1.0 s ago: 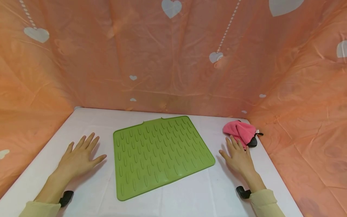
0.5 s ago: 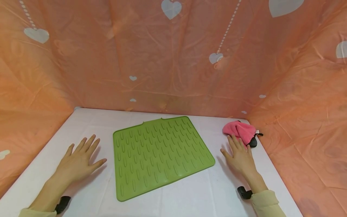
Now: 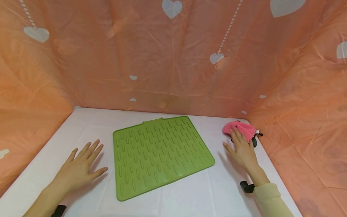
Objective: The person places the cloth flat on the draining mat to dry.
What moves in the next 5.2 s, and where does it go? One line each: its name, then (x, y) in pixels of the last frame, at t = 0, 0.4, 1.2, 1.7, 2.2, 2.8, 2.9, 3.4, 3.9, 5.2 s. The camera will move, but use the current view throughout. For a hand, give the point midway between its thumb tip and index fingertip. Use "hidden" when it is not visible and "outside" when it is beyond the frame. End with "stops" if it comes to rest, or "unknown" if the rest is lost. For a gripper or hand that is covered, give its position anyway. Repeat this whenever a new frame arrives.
pink cloth with black trim: (241, 131) (241, 131) (241, 131) (241, 131) (239, 131) (237, 133) (236, 133) (235, 133) (234, 129) (198, 118)
left hand: (102, 157) (107, 164) (120, 178) (123, 182) stops
right hand: (226, 137) (228, 133) (229, 132) (228, 131) (229, 130) (230, 128) (230, 128) (235, 123) (238, 116) (206, 100)

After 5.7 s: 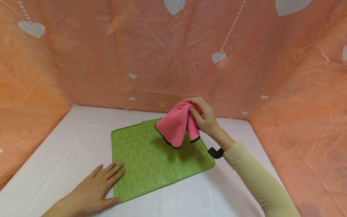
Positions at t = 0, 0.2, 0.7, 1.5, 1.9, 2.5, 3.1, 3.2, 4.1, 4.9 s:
pink cloth with black trim: (178, 124) (170, 127) (157, 137) (162, 144) (163, 143) (164, 143) (165, 142) (165, 142) (167, 144) (171, 150)
left hand: (122, 185) (122, 185) (122, 186) (122, 185) (122, 185) (134, 160) (151, 161) (152, 160) (141, 148) (148, 167)
right hand: (185, 105) (176, 107) (160, 119) (167, 126) (171, 130) (174, 137) (170, 156) (170, 156) (181, 147) (200, 152)

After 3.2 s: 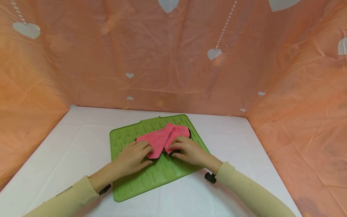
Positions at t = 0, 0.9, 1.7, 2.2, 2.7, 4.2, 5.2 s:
pink cloth with black trim: (163, 140) (164, 142) (169, 148) (169, 149) (168, 149) (172, 153) (170, 154)
left hand: (150, 158) (139, 146) (146, 165) (146, 163) (134, 147) (135, 162) (143, 142)
right hand: (168, 153) (178, 145) (198, 150) (198, 149) (195, 151) (201, 142) (188, 128)

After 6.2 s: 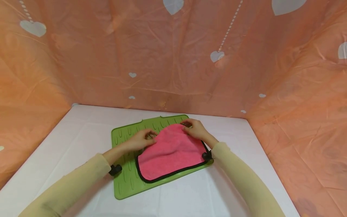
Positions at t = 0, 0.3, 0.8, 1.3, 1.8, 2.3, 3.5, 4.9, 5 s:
left hand: (155, 138) (158, 142) (158, 162) (158, 148) (159, 140) (161, 140) (138, 128) (130, 127) (129, 126)
right hand: (180, 126) (182, 125) (185, 143) (187, 136) (188, 139) (187, 139) (177, 124) (187, 121) (187, 119)

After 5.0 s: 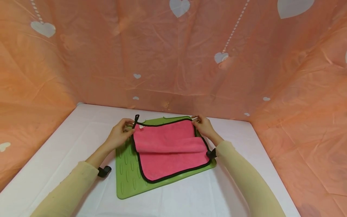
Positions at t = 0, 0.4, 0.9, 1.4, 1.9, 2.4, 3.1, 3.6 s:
left hand: (132, 126) (131, 127) (132, 128) (132, 127) (132, 129) (137, 142) (148, 176) (148, 182)
right hand: (190, 120) (187, 115) (183, 119) (182, 120) (185, 121) (193, 137) (203, 161) (203, 162)

